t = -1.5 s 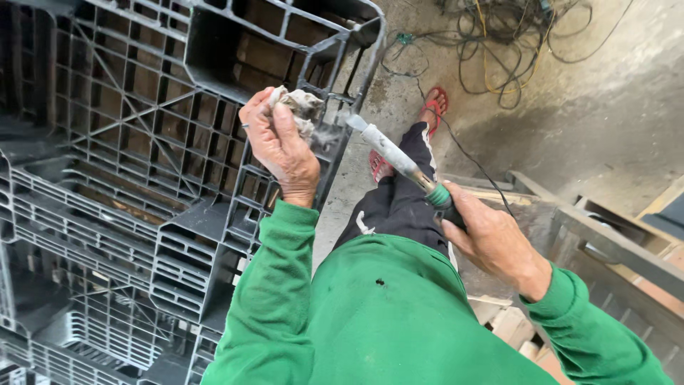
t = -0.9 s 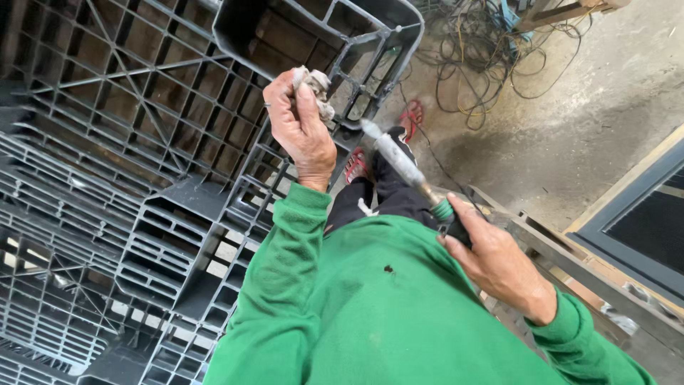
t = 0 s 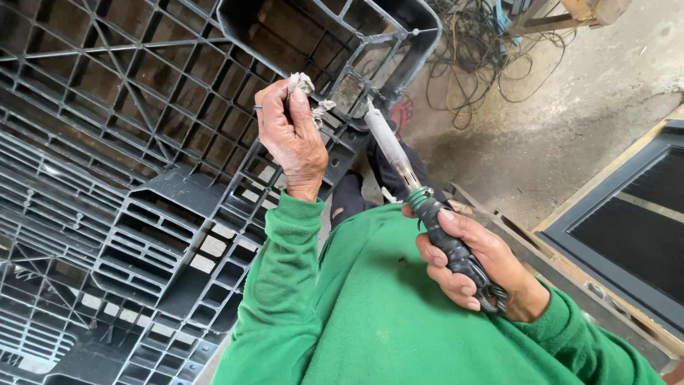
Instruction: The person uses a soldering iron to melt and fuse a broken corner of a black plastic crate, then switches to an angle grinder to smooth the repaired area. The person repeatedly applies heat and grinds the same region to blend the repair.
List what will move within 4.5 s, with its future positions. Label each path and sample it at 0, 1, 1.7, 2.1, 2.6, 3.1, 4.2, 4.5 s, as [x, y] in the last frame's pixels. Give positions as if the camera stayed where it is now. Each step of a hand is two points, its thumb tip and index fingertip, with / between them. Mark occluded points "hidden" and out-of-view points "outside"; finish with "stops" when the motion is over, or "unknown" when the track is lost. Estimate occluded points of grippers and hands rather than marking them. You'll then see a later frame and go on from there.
soldering iron with green collar: [422, 200] [454, 172] [467, 180] [444, 182] [438, 180] [472, 190] [470, 44] [468, 39]
crumpled white rag: [307, 93] [307, 94] [299, 87] [297, 87] [298, 82] [300, 83] [301, 64] [301, 64]
left hand: [296, 90]/[296, 84] [300, 90]/[298, 89] [290, 87]/[288, 80] [289, 90]/[286, 81] [288, 81]/[286, 74] [293, 84]/[290, 76] [309, 73]/[301, 61] [309, 75]/[299, 62]
right hand: [450, 212]/[406, 212] [488, 165]/[440, 197] [488, 224]/[485, 174] [487, 184]/[434, 208] [482, 181]/[434, 207] [493, 226]/[486, 223] [510, 35]/[491, 18] [509, 22]/[491, 11]

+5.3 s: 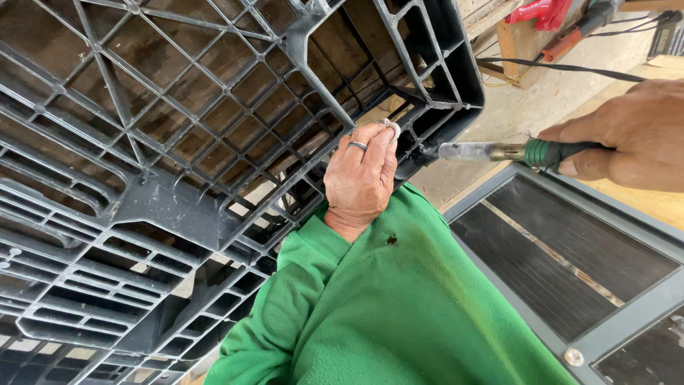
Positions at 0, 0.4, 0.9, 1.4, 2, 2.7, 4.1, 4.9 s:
soldering iron with green collar: [529, 153] [532, 161] [528, 162] [523, 157] [511, 156] [522, 159] [537, 155] [519, 211]
crumpled white rag: [391, 128] [391, 128] [391, 128] [391, 126] [389, 126] [391, 127] [388, 127] [380, 197]
left hand: [395, 140]/[392, 128] [394, 141]/[393, 128] [395, 139]/[391, 127] [395, 140]/[390, 127] [394, 139]/[389, 127] [395, 139]/[391, 127] [392, 138]/[388, 128] [370, 200]/[364, 181]
right hand: [570, 169]/[548, 139] [578, 181]/[551, 149] [566, 182]/[544, 152] [562, 176]/[537, 144] [547, 170]/[526, 145] [563, 177]/[540, 150] [574, 175]/[553, 144] [551, 241]/[534, 201]

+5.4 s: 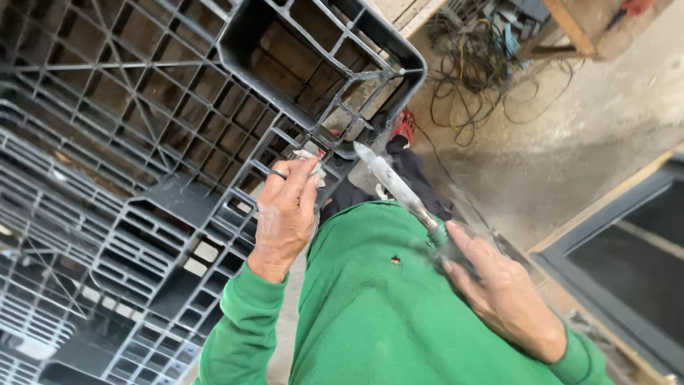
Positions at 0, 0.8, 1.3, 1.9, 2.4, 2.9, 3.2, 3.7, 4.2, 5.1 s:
soldering iron with green collar: [432, 227] [449, 224] [507, 166] [512, 154] [516, 141] [524, 136] [608, 93] outside outside outside
crumpled white rag: [312, 166] [369, 142] [376, 134] [381, 139] [353, 150] [395, 124] [398, 122] [439, 41] outside hidden
left hand: [313, 178]/[316, 156] [371, 164]/[374, 137] [383, 147]/[379, 130] [386, 151]/[377, 136] [337, 157]/[338, 142] [396, 131]/[392, 131] [402, 125]/[392, 128] [445, 45]/[432, 12] outside outside
right hand: [448, 272]/[450, 224] [455, 267]/[471, 229] [534, 206]/[541, 157] [544, 194]/[541, 147] [547, 182]/[541, 133] [562, 180]/[558, 133] [658, 135]/[667, 78] outside outside outside

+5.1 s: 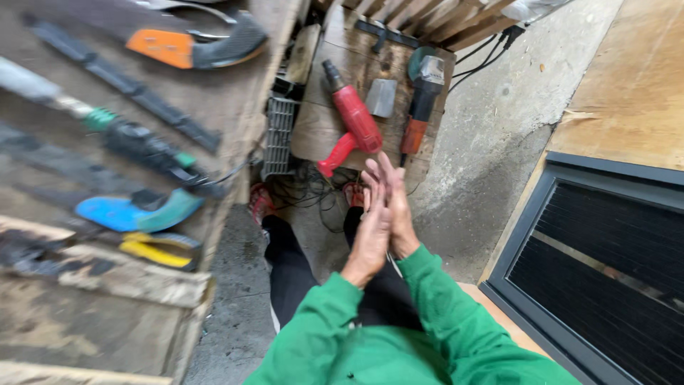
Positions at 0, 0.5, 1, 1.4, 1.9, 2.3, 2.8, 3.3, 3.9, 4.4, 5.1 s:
orange and black angle grinder: [422, 102] [422, 102] [439, 117] [434, 213] [365, 311] outside outside outside outside outside outside
left hand: [382, 208]/[379, 180] [433, 134]/[438, 132] [437, 169]/[419, 143] [426, 283]/[414, 247] outside outside outside outside outside outside outside
right hand: [401, 174]/[381, 158] [448, 115]/[446, 106] [433, 126]/[434, 124] [430, 226]/[412, 221] [348, 366]/[343, 349] outside outside outside outside outside outside

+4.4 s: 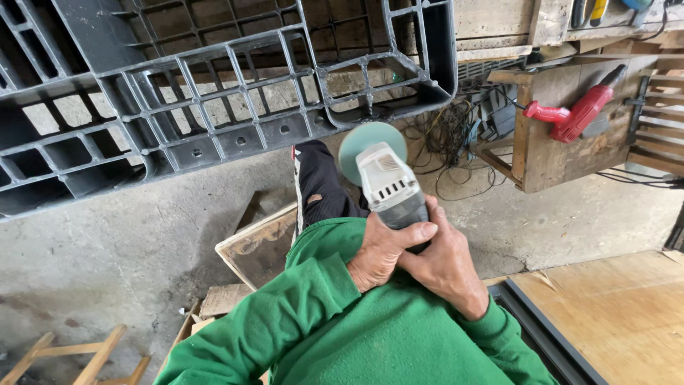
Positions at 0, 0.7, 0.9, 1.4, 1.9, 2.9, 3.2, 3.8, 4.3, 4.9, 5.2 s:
orange and black angle grinder: [398, 201] [420, 195] [387, 201] [428, 192] [397, 194] [421, 188] [420, 190] [429, 185] [380, 198] [401, 195] [403, 194]
left hand: [431, 229]/[428, 203] [451, 225]/[447, 201] [420, 226]/[417, 199] [456, 222]/[453, 199] [430, 219]/[425, 193] [449, 216]/[448, 194] [448, 221]/[446, 196] [456, 215]/[457, 191] [411, 223]/[409, 198] [429, 225]/[428, 200] [429, 221]/[428, 197]
right hand: [393, 246]/[421, 194] [410, 238]/[442, 188] [385, 244]/[414, 190] [414, 235]/[447, 187] [395, 237]/[422, 184] [412, 232]/[443, 184] [412, 234]/[442, 185] [418, 229]/[450, 183] [381, 242]/[407, 189] [394, 239]/[422, 189] [396, 236]/[425, 185]

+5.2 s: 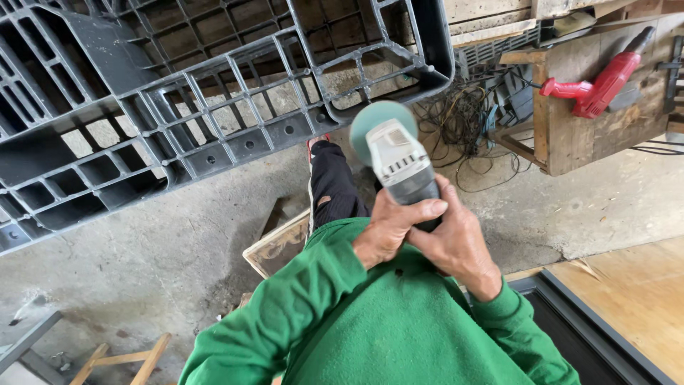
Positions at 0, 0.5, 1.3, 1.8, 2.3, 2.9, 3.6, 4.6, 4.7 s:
orange and black angle grinder: [409, 182] [396, 188] [418, 196] [349, 176] [335, 173] [343, 164] [348, 165] [322, 179] [323, 180]
left hand: [439, 207]/[437, 183] [430, 207]/[424, 182] [365, 61]/[368, 64] [381, 36]/outside [385, 39]/outside [388, 40]/outside [387, 40]/outside stops
right hand: [407, 225]/[432, 172] [407, 231]/[425, 174] [398, 208]/[411, 187] [335, 185]/[345, 161] [325, 181]/[332, 157] [332, 170]/[342, 150] [334, 174]/[348, 150] [311, 187]/[322, 159] [311, 188]/[321, 161]

